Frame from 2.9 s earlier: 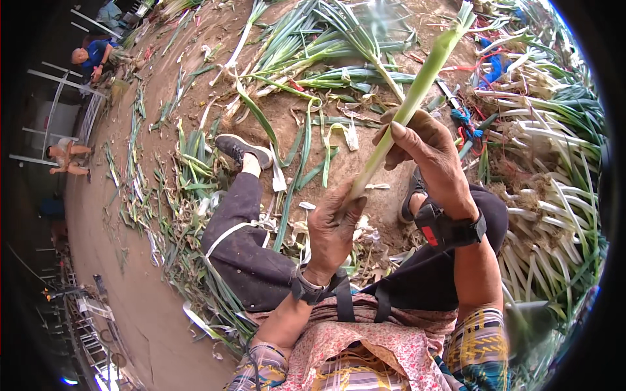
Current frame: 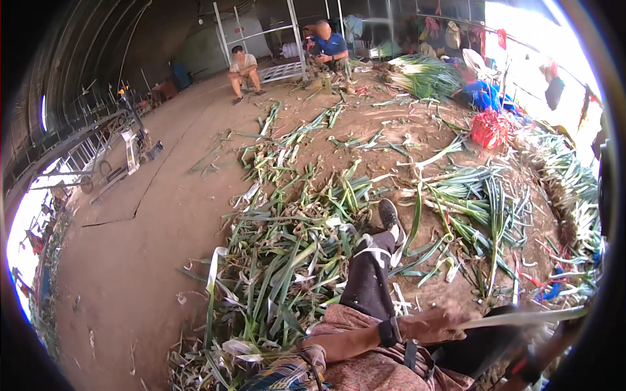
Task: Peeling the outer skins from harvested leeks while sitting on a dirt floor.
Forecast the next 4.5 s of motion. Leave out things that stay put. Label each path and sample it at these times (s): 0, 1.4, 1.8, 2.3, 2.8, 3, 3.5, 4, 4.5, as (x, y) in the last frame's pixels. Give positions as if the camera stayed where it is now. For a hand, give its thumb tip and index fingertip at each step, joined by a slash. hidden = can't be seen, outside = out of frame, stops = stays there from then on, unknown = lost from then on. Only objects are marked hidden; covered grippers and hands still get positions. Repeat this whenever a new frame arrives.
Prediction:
thick white-stemmed leek: hidden hidden hidden hidden hidden hidden (450, 193) (447, 191) (475, 226)
long leek with yellowish stem: (495, 233) (495, 233) (495, 233) (495, 233) (500, 232) (490, 220) (492, 246) (486, 258) (489, 252)
bunch of unpeeled leeks: (458, 207) (458, 207) (458, 207) (458, 207) (467, 210) (467, 210) (484, 258) (481, 243) (481, 243)
left hand: (461, 338)/(471, 316) (384, 249)/(382, 254) (405, 253)/(406, 248) (428, 219)/(426, 210) (434, 210)/(430, 192) (434, 215)/(431, 202) (465, 285)/(466, 274) (451, 218)/(442, 200) (465, 265)/(467, 241)

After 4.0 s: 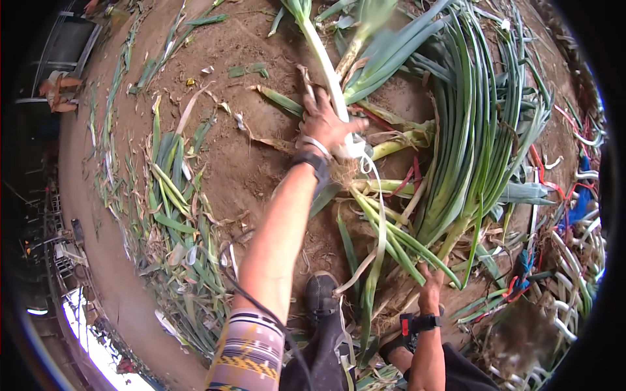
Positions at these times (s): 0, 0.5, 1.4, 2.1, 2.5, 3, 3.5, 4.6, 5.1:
thick white-stemmed leek: (322, 59) (427, 153) hidden hidden outside outside outside outside outside
long leek with yellowish stem: (465, 217) (473, 219) (469, 253) stops
left hand: (357, 124)/(316, 88) (410, 272)/(407, 217) unknown
right hand: (423, 266)/(443, 252) (424, 289)/(435, 272) outside/(408, 375) unknown

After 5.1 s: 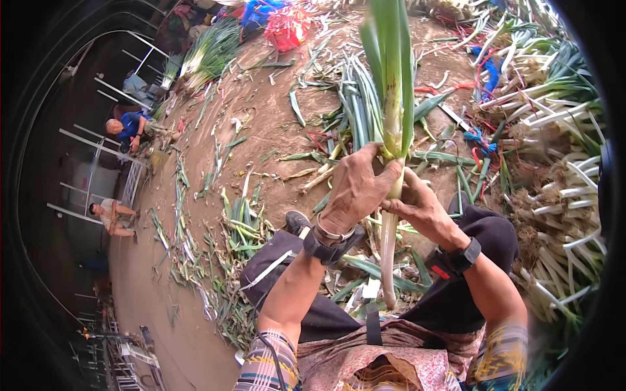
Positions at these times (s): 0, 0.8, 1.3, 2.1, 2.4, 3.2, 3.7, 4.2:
thick white-stemmed leek: (393, 181) (390, 198) (424, 171) (390, 173) (379, 180) (371, 171) (345, 181) (365, 190)
wide strip of leek skin: hidden (373, 203) (332, 265) hidden hidden hidden hidden hidden
green outer leek leaf: hidden hidden hidden (321, 118) (332, 193) hidden hidden hidden
left hand: (399, 163)/(387, 154) (351, 192)/(358, 197) (299, 260)/(301, 260) (379, 165)/(383, 167) (364, 202)/(375, 208) (387, 284)/(390, 270) (377, 290)/(378, 286) (382, 287)/(377, 284)
right hand: (385, 202)/(384, 171) (388, 215)/(382, 182) (406, 183)/(407, 177) (378, 205)/(383, 178) (371, 207)/(369, 189) (382, 179)/(362, 193) (392, 258)/(396, 247) (336, 181)/(353, 160)

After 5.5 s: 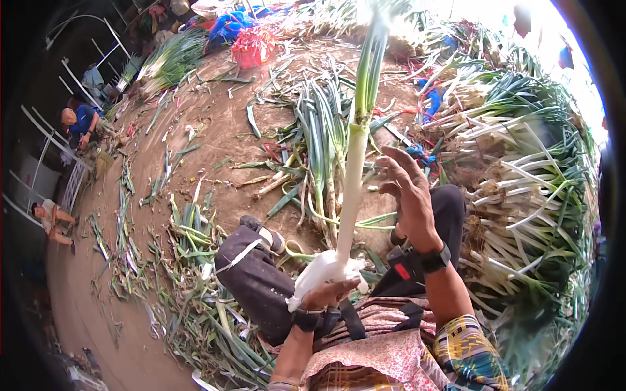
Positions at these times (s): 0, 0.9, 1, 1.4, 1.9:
white leek sheath: (321, 274) (325, 287) (326, 290) (345, 282) (346, 282)
left hand: (357, 280)/(351, 288) (343, 278)/(352, 274) (346, 280)/(349, 270) (351, 272)/(346, 261) (350, 275)/(344, 268)
right hand: (392, 165)/(383, 151) (380, 159)/(370, 136) (374, 155)/(365, 137) (375, 139)/(371, 135) (375, 132)/(371, 132)

